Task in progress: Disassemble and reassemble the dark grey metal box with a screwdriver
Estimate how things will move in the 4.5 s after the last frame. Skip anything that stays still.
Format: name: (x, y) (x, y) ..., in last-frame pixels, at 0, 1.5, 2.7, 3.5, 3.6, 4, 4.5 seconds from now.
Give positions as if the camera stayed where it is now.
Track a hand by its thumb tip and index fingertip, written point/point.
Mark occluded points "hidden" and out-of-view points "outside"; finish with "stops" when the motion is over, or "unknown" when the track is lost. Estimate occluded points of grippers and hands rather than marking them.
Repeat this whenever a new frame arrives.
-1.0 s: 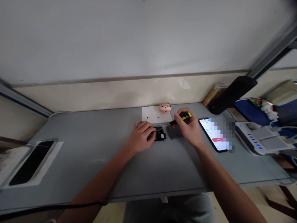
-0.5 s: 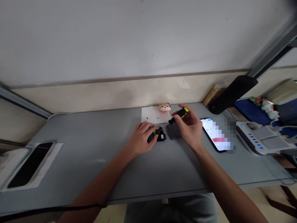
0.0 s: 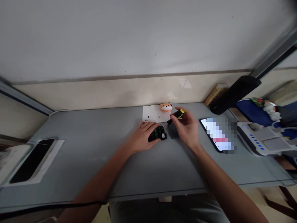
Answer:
left hand: (159, 138)/(160, 126) (158, 138)/(161, 127) (158, 137)/(161, 127) (158, 131)/(157, 132) (158, 132)/(157, 132) (159, 132)/(157, 132) (160, 134)/(159, 133)
right hand: (170, 116)/(174, 109) (170, 116)/(173, 111) (167, 120)/(171, 114) (174, 115)/(179, 111) (174, 115)/(179, 112) (175, 115)/(180, 111) (176, 115)/(182, 111)

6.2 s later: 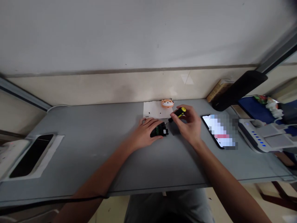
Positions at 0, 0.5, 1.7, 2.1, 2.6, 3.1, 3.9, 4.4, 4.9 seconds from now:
left hand: (162, 136)/(163, 123) (162, 134)/(164, 124) (162, 134)/(163, 124) (162, 132)/(163, 124) (160, 128)/(159, 127) (161, 132)/(162, 123) (160, 135)/(162, 124) stops
right hand: (171, 115)/(175, 109) (170, 115)/(176, 109) (169, 117)/(173, 112) (171, 116)/(177, 110) (178, 111)/(184, 109) (175, 111)/(181, 108) (175, 111)/(181, 108) (173, 113)/(178, 109) (171, 114)/(176, 109)

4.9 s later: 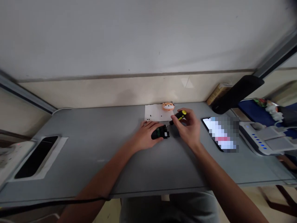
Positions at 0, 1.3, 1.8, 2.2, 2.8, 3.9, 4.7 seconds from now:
black and yellow screwdriver: (176, 118) (175, 115) (171, 115) (171, 114) (173, 115) (176, 115) (176, 114)
left hand: (161, 137)/(164, 127) (162, 138)/(161, 132) (162, 137)/(163, 129) (162, 137)/(162, 132) stops
right hand: (172, 116)/(177, 112) (177, 104)/(176, 112) (176, 105)/(172, 110) (177, 104)/(172, 108) (180, 103)/(174, 109) (179, 103)/(178, 111) (185, 101)/(176, 109)

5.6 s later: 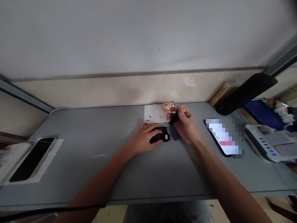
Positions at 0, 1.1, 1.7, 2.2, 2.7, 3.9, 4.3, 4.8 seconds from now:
right hand: (180, 107)/(177, 114) (184, 103)/(175, 112) (187, 102)/(178, 108) (181, 108)/(180, 117) (178, 112)/(181, 116) (187, 101)/(181, 112) (179, 110)/(183, 113) (185, 103)/(180, 110)

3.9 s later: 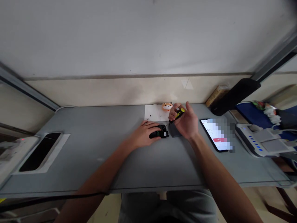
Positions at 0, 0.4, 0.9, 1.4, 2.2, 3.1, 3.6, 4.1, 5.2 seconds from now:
right hand: (183, 100)/(178, 110) (176, 107)/(180, 111) (181, 101)/(177, 108) (189, 101)/(176, 110) (185, 101)/(173, 107) (180, 105)/(179, 111) (184, 101)/(176, 108) (186, 100)/(175, 108) (180, 104)/(177, 111)

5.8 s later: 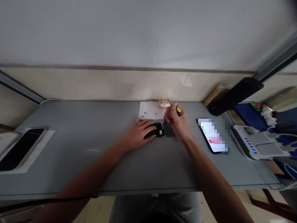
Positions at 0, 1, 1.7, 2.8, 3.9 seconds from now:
black and yellow screwdriver: (172, 116) (174, 109) (169, 109) (168, 112) (162, 114)
tiny black screw: (157, 113) (157, 113) (150, 116) (149, 121) hidden
left hand: (155, 134)/(157, 129) (153, 133)/(156, 130) (145, 120)/(147, 116) (148, 122)/(149, 121) (139, 119)/(143, 121)
right hand: (175, 103)/(171, 112) (181, 100)/(178, 105) (180, 100)/(173, 106) (179, 99)/(172, 108) (168, 105)/(166, 110)

